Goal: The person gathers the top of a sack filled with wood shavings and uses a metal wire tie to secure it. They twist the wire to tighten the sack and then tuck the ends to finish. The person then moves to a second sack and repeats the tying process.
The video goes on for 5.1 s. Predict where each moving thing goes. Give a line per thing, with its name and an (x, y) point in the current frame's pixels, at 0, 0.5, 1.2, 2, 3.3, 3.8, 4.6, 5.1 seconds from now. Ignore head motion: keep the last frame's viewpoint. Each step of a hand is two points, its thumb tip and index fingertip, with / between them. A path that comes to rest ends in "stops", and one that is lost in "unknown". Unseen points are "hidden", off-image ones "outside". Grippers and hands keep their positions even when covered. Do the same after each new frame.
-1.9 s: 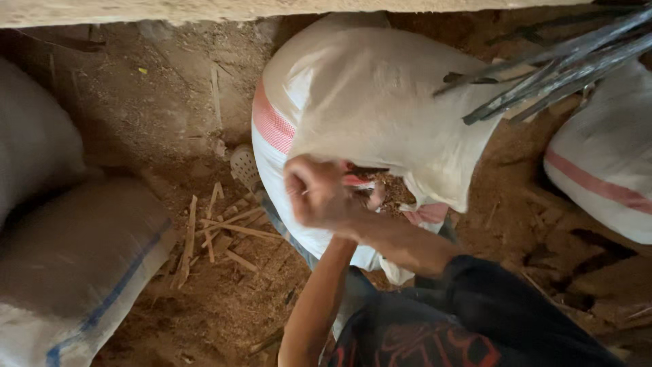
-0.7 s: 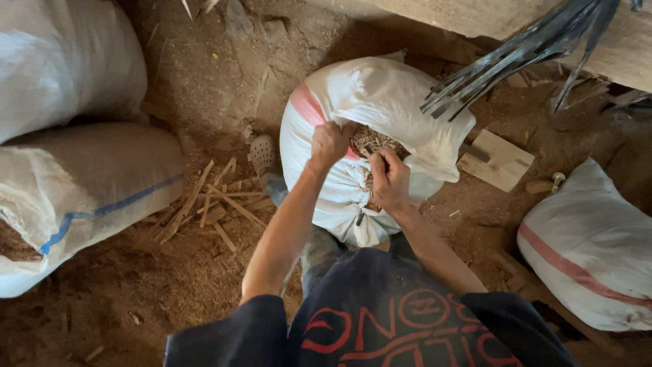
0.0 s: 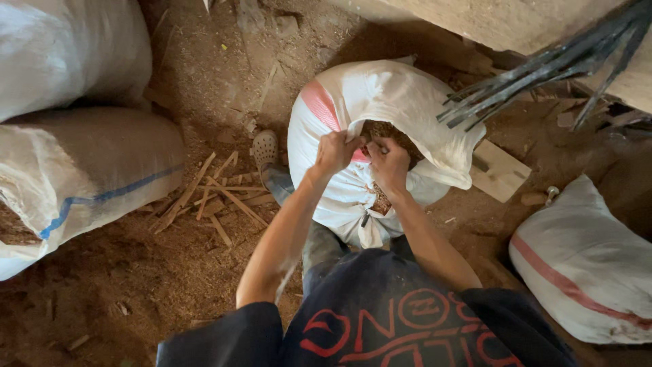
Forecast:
white red-striped sack of wood shavings: (377, 151) (369, 151) (365, 147) (375, 142) (393, 142) (368, 130) (393, 134) (412, 157)
short dark tie strip: hidden hidden (349, 123) hidden (425, 153) (424, 156) (423, 160) (423, 166)
left hand: (362, 137)/(352, 145) (364, 152)/(364, 149) (354, 138)/(348, 132) (373, 136)/(372, 133) (401, 159)/(381, 138) (409, 167)/(398, 154) (413, 143)/(418, 98) (362, 97)/(340, 85)
right hand: (371, 143)/(374, 139) (367, 134)/(360, 131) (363, 133)/(356, 134) (373, 152)/(374, 137) (422, 151)/(416, 157) (367, 77)/(369, 100) (435, 175)/(437, 189) (448, 181)/(445, 201)

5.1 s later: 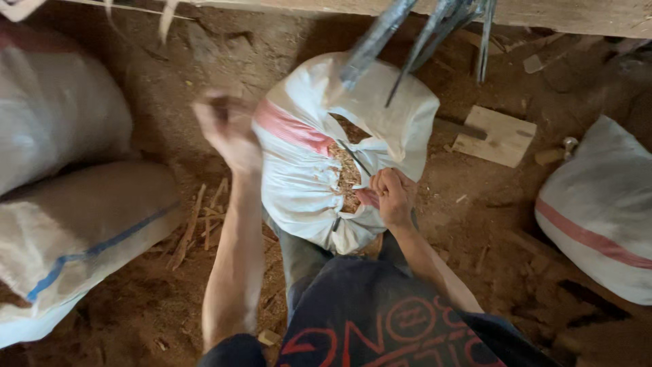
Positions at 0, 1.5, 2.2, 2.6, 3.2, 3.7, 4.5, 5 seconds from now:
white red-striped sack of wood shavings: (341, 153) (359, 150) (349, 144) (337, 137) (340, 131) (347, 138) (345, 136) (332, 138)
short dark tie strip: (356, 159) (372, 181) (384, 128) (338, 98) hidden hidden (362, 142) (339, 105)
left hand: (258, 107)/(235, 102) (339, 80)/(348, 78) (351, 142)/(354, 146) (389, 145)/(381, 139) (311, 140)/(345, 114) (356, 75)/(354, 87) (308, 101)/(323, 120) (379, 153)/(378, 136)
right hand: (385, 169)/(387, 190) (396, 185)/(396, 204) (418, 89)/(420, 105) (293, 57)/(294, 69) (287, 66)/(288, 80) (278, 75)/(278, 87) (391, 129)/(392, 147) (297, 71)/(300, 77)

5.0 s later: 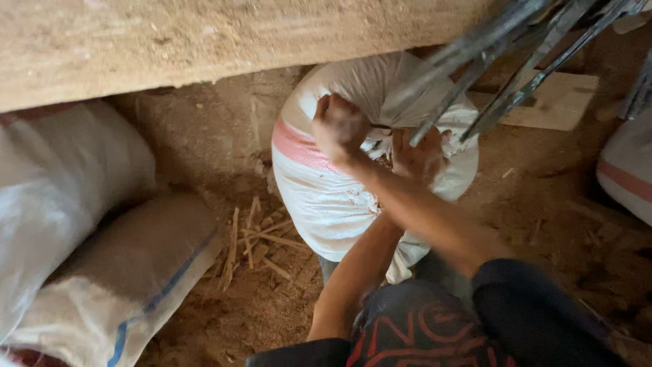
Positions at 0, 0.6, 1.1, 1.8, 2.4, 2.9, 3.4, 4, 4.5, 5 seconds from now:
white red-striped sack of wood shavings: (374, 161) (381, 150) (383, 163) (383, 161) (380, 154) (383, 156) (381, 158) stops
short dark tie strip: (380, 126) (373, 120) (386, 148) (377, 146) (375, 144) (372, 148) (373, 148) (375, 143) (374, 148) (391, 141)
left hand: (433, 173)/(429, 152) (362, 187)/(367, 145) (385, 117)/(364, 104) (391, 129)/(357, 111) (382, 134)/(376, 119) (382, 137)/(379, 121) (375, 128)/(375, 119) (382, 127)/(375, 112) (375, 123)/(374, 111) (385, 154)/(385, 124)
right hand: (324, 96)/(327, 101) (317, 109)/(322, 119) (406, 162)/(391, 163) (389, 142)/(390, 144) (378, 139)/(378, 135) (376, 145)/(373, 142) (376, 150)/(372, 137) (382, 143)/(385, 133) (375, 148)/(373, 137) (374, 154)/(374, 137)

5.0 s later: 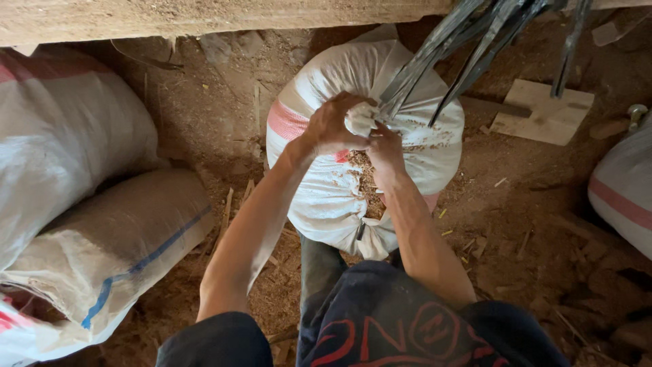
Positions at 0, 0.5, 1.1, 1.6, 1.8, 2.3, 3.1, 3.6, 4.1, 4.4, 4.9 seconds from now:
white red-striped sack of wood shavings: (365, 145) (365, 144) (370, 143) (369, 142) (371, 142) (377, 141) (360, 146) (349, 138) (348, 132) (349, 140) (357, 143)
short dark tie strip: (375, 126) (365, 131) (365, 128) (367, 127) (367, 128) (382, 125) (372, 114) (374, 106) (377, 99) (373, 92) (374, 89)
left hand: (366, 137)/(368, 107) (353, 103)/(351, 99) (361, 119)/(363, 117) (359, 125)/(360, 132) (365, 127)/(366, 125) (385, 124)/(371, 105) (356, 92)/(353, 87) (376, 109)/(358, 88) (354, 92)/(353, 87) (351, 88)/(347, 89) (381, 109)/(369, 95)
right hand: (358, 137)/(360, 122) (361, 134)/(361, 126) (364, 134)/(364, 131) (364, 135)/(363, 130) (365, 133)/(362, 130) (378, 128)/(378, 122) (408, 74)/(408, 80) (403, 75)/(406, 82) (409, 53)/(404, 64) (405, 46)/(407, 53) (410, 69)/(411, 75)

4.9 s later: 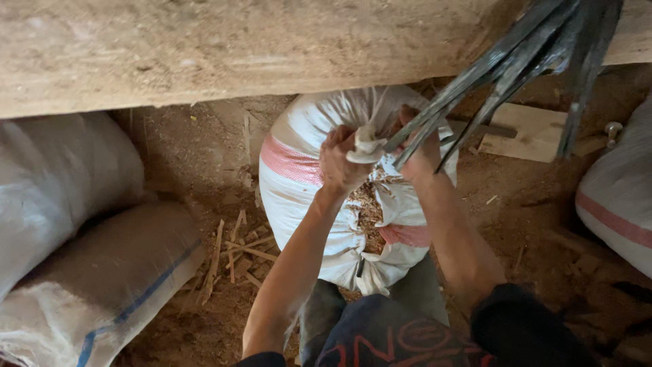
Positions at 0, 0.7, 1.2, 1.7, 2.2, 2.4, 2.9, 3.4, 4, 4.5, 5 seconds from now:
white red-striped sack of wood shavings: (357, 183) (357, 179) (366, 183) (373, 184) (374, 182) (374, 180) (371, 178) (373, 185) stops
short dark tie strip: (371, 129) (373, 125) (367, 157) (364, 163) (364, 160) (364, 159) hidden hidden hidden hidden hidden
left hand: (379, 151)/(367, 137) (366, 132)/(359, 124) (357, 141)/(351, 157) (364, 148)/(352, 127) (363, 150)/(350, 135) (363, 152)/(345, 137) (354, 153)/(343, 140) (359, 157)/(329, 142) (361, 152)/(341, 136) (361, 153)/(351, 125) (364, 156)/(348, 135)
right hand: (406, 111)/(407, 115) (394, 113)/(393, 119) (367, 171)/(366, 171) (366, 175)/(363, 167) (373, 156)/(374, 152) (367, 157)/(368, 154) (360, 155)/(363, 149) (375, 172)/(372, 168) (372, 160)/(372, 158) (367, 163)/(367, 153) (365, 162)/(358, 157)

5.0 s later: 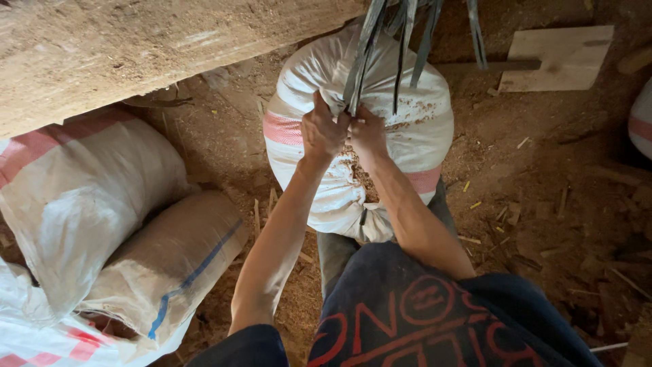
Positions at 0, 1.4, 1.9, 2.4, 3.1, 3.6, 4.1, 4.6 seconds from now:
left hand: (342, 109)/(324, 92) (346, 117)/(341, 108) (344, 127)/(345, 120) (340, 111)/(344, 108) (343, 120)/(340, 116) (340, 118)/(339, 113) (345, 115)/(343, 110) (342, 116)/(340, 107)
right hand: (347, 116)/(341, 112) (366, 119)/(364, 115) (353, 118)/(350, 116) (351, 118)/(358, 98) (354, 111)/(356, 106) (354, 117)/(355, 111) (358, 114)/(352, 107) (351, 114)/(350, 102)

